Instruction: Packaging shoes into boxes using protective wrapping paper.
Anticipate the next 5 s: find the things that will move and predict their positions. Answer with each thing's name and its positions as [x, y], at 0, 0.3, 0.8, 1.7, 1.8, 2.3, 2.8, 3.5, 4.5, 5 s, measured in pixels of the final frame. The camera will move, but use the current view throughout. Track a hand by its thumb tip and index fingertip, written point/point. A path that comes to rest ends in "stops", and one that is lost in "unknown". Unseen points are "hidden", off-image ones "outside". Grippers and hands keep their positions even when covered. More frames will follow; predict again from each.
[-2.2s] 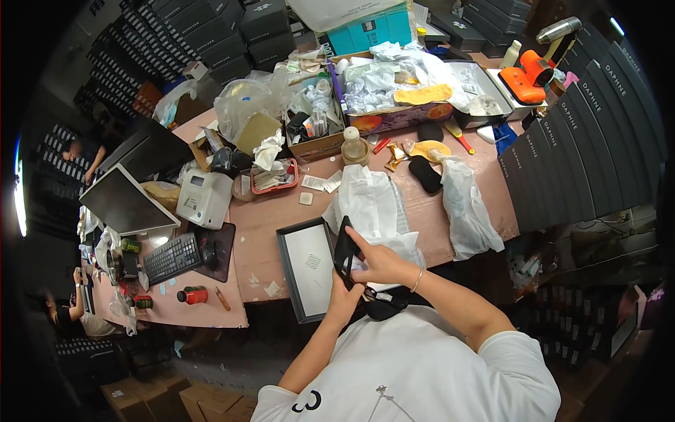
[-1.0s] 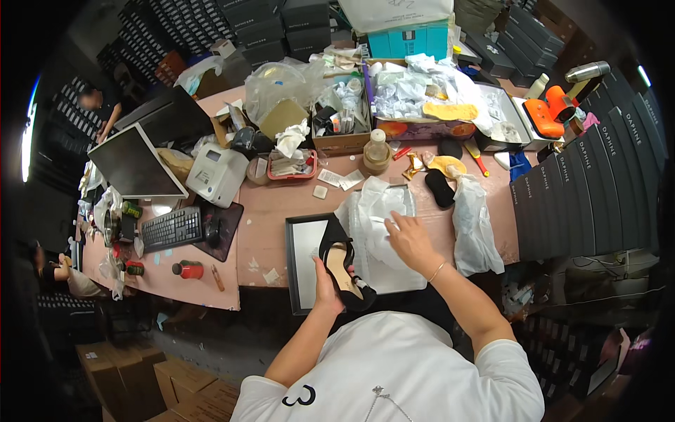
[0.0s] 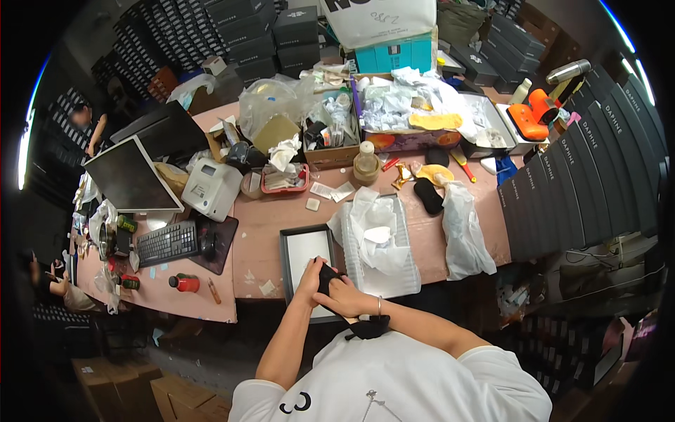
black high-heeled shoe: [336, 289] [339, 297] [343, 293] [342, 276] [342, 272] [343, 256] [348, 270] [347, 266] stops
white toe insert: [378, 235] [378, 235] [378, 235] [378, 235] [378, 235] [373, 238] [342, 278] [345, 273] [351, 270] [346, 268]
left hand: [317, 254]/[325, 258] [324, 255]/[329, 258] [326, 249]/[331, 253] [322, 246]/[333, 252] [324, 252]/[336, 255] [323, 274]/[346, 269] [343, 281]/[351, 283] [349, 283]/[349, 281] [360, 279]/[354, 275] [344, 275]/[351, 276]
right hand: [314, 295]/[324, 286] [326, 302]/[330, 295] [331, 281]/[335, 272] [326, 305]/[332, 295] [346, 310]/[341, 307] [374, 260]/[369, 256] [378, 242]/[370, 234] [377, 248]/[366, 237] [360, 266]/[351, 250] [377, 244]/[369, 237]

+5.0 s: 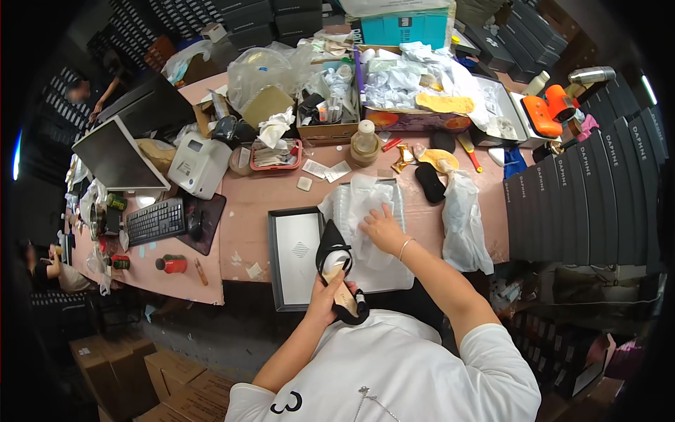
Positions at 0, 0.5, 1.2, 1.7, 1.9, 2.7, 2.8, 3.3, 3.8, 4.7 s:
black high-heeled shoe: [339, 272] [337, 271] [346, 294] [364, 292] [370, 275] [323, 222] [334, 187] stops
black high-heeled shoe: hidden hidden hidden hidden hidden hidden hidden hidden [378, 256] [381, 272]
white protective shoe bag: [464, 223] [464, 223] [464, 223] [464, 223] [464, 223] [468, 223] [462, 219] [381, 240] [321, 264] [384, 213]
crumpled paper wad: [366, 225] [339, 257] [353, 276] [369, 277] [374, 258] [326, 212] [338, 179] stops
left hand: [334, 268]/[342, 268] [332, 260]/[350, 266] [342, 270]/[343, 256] [359, 270]/[357, 251] [360, 253]/[355, 240] [310, 232]/[294, 209] [343, 255]/[318, 220] [332, 255]/[342, 247] [260, 241]/[282, 234] [385, 239]/[387, 238]
right hand: [371, 233]/[364, 225] [347, 269]/[342, 254] [353, 281]/[370, 231] [367, 276]/[382, 238] [369, 258]/[379, 229] [458, 243]/[463, 240] [449, 241]/[449, 238] [361, 260]/[356, 249] [388, 270]/[393, 251] [420, 262]/[419, 254]

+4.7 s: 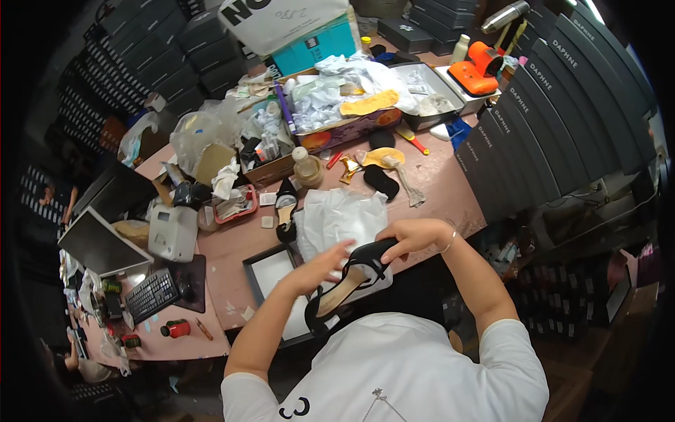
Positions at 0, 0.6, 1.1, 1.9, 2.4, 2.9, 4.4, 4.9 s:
black high-heeled shoe: [351, 280] [315, 295] [317, 295] [323, 302] [305, 290] [316, 294] [311, 310] [315, 305]
white protective shoe bag: [341, 222] [341, 222] [341, 222] [341, 222] [345, 221] [334, 240] stops
white toe insert: hidden hidden hidden hidden [299, 279] [306, 281] [321, 216] [321, 216]
crumpled paper wad: hidden [300, 278] [301, 280] [314, 294] [324, 270] [333, 250] stops
left hand: [343, 248]/[350, 247] [287, 285]/[315, 277] [285, 289]/[316, 276] [290, 296]/[324, 287] [274, 284]/[311, 277] [286, 288]/[312, 276] [280, 278]/[281, 269] [283, 267]/[285, 262]
right hand: [383, 259]/[383, 252] [318, 286]/[297, 263] [310, 288]/[298, 267] [315, 309]/[315, 284] [343, 246]/[334, 234] [319, 289]/[318, 285] [307, 318]/[307, 321] [305, 289]/[305, 279]

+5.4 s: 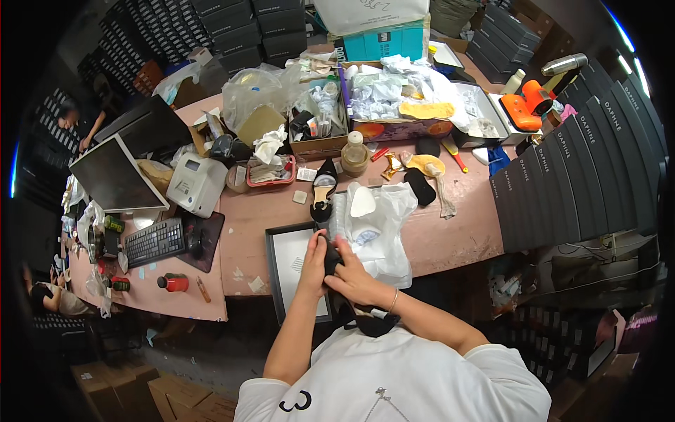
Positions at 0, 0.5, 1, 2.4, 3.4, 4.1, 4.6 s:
black high-heeled shoe: [342, 277] [346, 291] [331, 274] [328, 287] [345, 294] [338, 276] [338, 274]
white toe insert: [362, 202] [354, 197] [338, 264] [323, 275] hidden hidden hidden
crumpled paper wad: [365, 237] [365, 237] [365, 237] [365, 237] [365, 237] [336, 272] [333, 258]
left hand: [321, 238]/[326, 230] [329, 278]/[351, 275] [324, 265]/[327, 258] [328, 279]/[336, 278] [329, 274]/[342, 266] [309, 270]/[340, 264] [318, 263]/[351, 271]
right hand: [328, 281]/[329, 271] [360, 210]/[354, 192] [357, 276]/[343, 261] [364, 236]/[358, 228] [331, 276]/[315, 242] [344, 281]/[340, 266] [351, 267]/[343, 229]

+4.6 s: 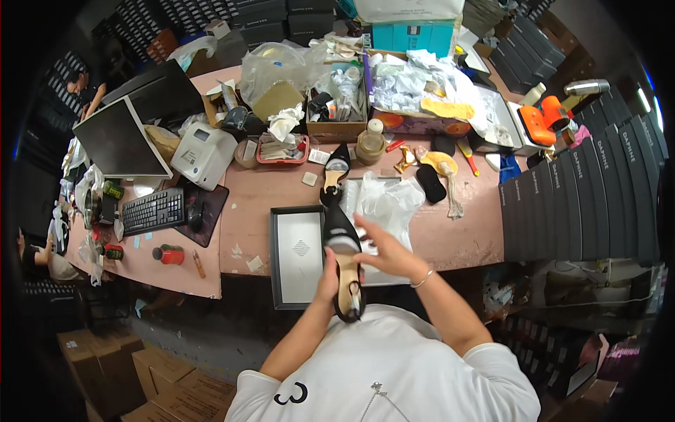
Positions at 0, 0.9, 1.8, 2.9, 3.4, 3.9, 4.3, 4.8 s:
black high-heeled shoe: [334, 174] [334, 177] [342, 263] [371, 236] [355, 240] [330, 265] [292, 245] [292, 245]
black high-heeled shoe: [345, 262] [430, 245] [381, 260] [385, 238] [385, 238] [385, 238] [385, 238] [377, 232]
black oval sponge: [430, 183] [430, 183] [430, 183] [421, 178] [390, 214] [345, 263] [401, 246] [433, 234]
crumpled paper wad: [343, 245] [432, 221] hidden hidden hidden hidden hidden hidden
left hand: [326, 248]/[358, 261] [318, 189]/[335, 180] [341, 273]/[350, 259] [386, 235]/[380, 233] [363, 259]/[359, 250] [335, 257]/[335, 249] [358, 243]/[353, 238] [386, 238]/[375, 221]
right hand: [360, 256]/[357, 216] [419, 262]/[423, 242] [387, 266]/[369, 272] [427, 186]/[432, 172] [402, 237]/[383, 227] [350, 269]/[344, 249] [413, 256]/[409, 237] [442, 233]/[441, 219]

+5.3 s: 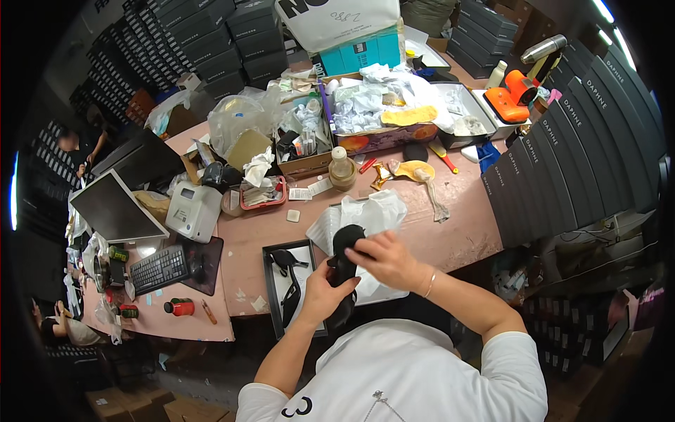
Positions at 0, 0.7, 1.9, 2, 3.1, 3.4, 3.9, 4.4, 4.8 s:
black high-heeled shoe: [343, 280] [339, 280] [465, 255] [465, 256] [410, 274] [457, 246] [452, 232] stops
white protective shoe bag: [374, 227] [374, 227] [414, 185] [413, 191] [413, 272] [462, 250] [452, 232] stops
white protective shoe bag: hidden hidden hidden hidden [360, 247] [360, 247] [368, 245] [305, 311] [229, 355]
black oval sponge: [349, 242] [349, 256] [420, 190] stops
left hand: [357, 279]/[344, 263] [339, 297]/[332, 270] [385, 186]/[371, 193] [377, 184]/[360, 188] [422, 361]/[448, 353] [388, 247]/[386, 222] [377, 273]/[378, 268] [273, 328]/[272, 323] [244, 368]/[238, 375]
right hand: [367, 263]/[349, 252] [375, 259]/[361, 255] [492, 276]/[453, 271] [491, 278]/[452, 272] [393, 277]/[414, 252] [447, 242]/[462, 223] [412, 266]/[407, 256] [328, 307]/[316, 290] [292, 274]/[290, 267]

